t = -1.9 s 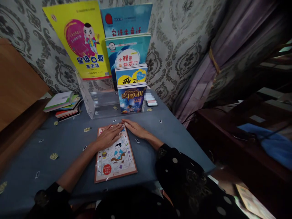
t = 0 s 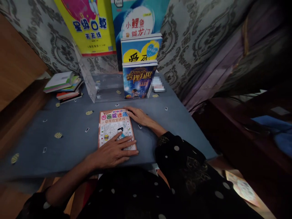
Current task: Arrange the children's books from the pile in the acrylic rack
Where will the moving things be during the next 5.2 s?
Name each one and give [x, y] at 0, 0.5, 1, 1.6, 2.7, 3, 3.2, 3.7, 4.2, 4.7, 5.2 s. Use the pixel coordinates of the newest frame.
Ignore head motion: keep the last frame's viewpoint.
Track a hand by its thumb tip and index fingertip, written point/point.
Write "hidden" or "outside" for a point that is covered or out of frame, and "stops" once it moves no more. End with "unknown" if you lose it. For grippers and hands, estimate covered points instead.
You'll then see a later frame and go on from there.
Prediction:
left hand: [128, 158]/[138, 154] [122, 129]/[128, 123] [114, 109]/[121, 110] [115, 111]/[121, 112] [116, 112]/[121, 111] [114, 110]/[120, 110] [108, 108]/[112, 112] [104, 117]/[108, 114] [124, 114]/[128, 110] [125, 114]/[129, 110] [127, 116]/[131, 115]
right hand: [126, 111]/[122, 108] [126, 113]/[121, 109] [120, 122]/[116, 116] [96, 161]/[91, 148] [117, 135]/[117, 121] [120, 124]/[119, 113] [121, 123]/[120, 112] [126, 116]/[122, 110] [130, 109]/[126, 104] stops

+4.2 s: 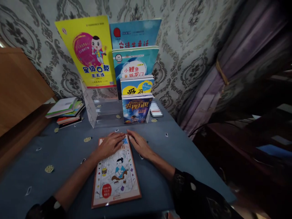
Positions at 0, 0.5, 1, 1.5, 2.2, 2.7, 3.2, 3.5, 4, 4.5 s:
left hand: [123, 142]/[127, 137] [124, 142]/[129, 137] [126, 144]/[130, 142] [128, 161]/[135, 157] [133, 199]/[143, 194] [130, 182]/[139, 177] [121, 141]/[127, 140] [119, 140]/[126, 140] [120, 142]/[126, 141] [118, 143]/[123, 137]
right hand: [129, 136]/[125, 131] [129, 136]/[125, 131] [128, 136]/[124, 132] [127, 139]/[123, 135] [127, 142]/[123, 137] [127, 142]/[123, 138] [123, 147]/[119, 145] [104, 162]/[99, 152] [95, 211]/[89, 197] [115, 194]/[112, 171]

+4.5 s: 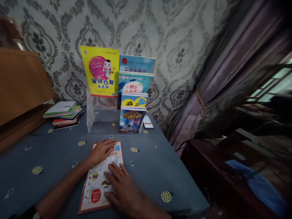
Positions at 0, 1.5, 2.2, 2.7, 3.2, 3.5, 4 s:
orange-bordered picture puzzle book: [104, 173] [107, 164] [114, 150] [115, 157] [108, 116] [102, 85] [102, 88]
left hand: [111, 148]/[117, 144] [102, 146]/[104, 147] [107, 131]/[113, 130] [100, 163]/[105, 152] [91, 115]/[92, 104] [87, 78]/[86, 72] [87, 80]/[86, 75]
right hand: [104, 197]/[103, 175] [110, 175]/[114, 156] [112, 154]/[122, 132] [122, 162]/[126, 136] [120, 111]/[120, 97] [113, 79]/[111, 69] [110, 82]/[108, 74]

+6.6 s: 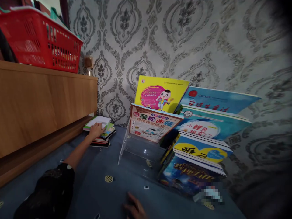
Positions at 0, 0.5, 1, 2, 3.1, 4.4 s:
thin white booklet: [99, 122] hidden hidden [91, 172] outside outside

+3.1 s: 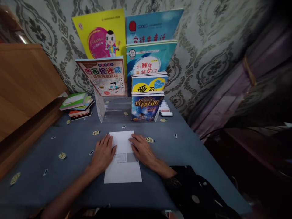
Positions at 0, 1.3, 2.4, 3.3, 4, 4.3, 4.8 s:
left hand: [114, 146]/[114, 137] [135, 141]/[139, 134] [132, 185]/[145, 185] [106, 161]/[114, 155] [127, 194]/[140, 187] [135, 173]/[143, 166] [118, 137]/[119, 132]
right hand: [133, 145]/[128, 141] [141, 135]/[136, 126] [136, 138]/[131, 133] [130, 145]/[128, 136] [129, 145]/[128, 136] [132, 143]/[129, 135] [129, 144]/[126, 137]

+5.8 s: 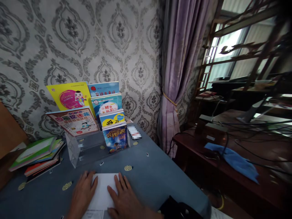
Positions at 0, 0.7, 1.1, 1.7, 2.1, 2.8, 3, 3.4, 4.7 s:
thin white booklet: [101, 202] [100, 203] [99, 204] [95, 202] [86, 190] [68, 120] [70, 121] [74, 124] [75, 125]
left hand: [94, 177]/[95, 173] [98, 179]/[94, 184] [93, 185]/[88, 190] [82, 207]/[95, 194] [76, 194]/[83, 186] [60, 124]/[63, 124] [64, 127]/[65, 127] [67, 127]/[64, 122] [67, 127]/[65, 126]
right hand: [106, 212]/[107, 187] [108, 210]/[106, 189] [108, 210]/[105, 189] [109, 198]/[109, 176] [106, 178]/[102, 172] [89, 119]/[83, 112] [88, 120]/[84, 111] [89, 123]/[90, 110] [90, 126]/[89, 114]

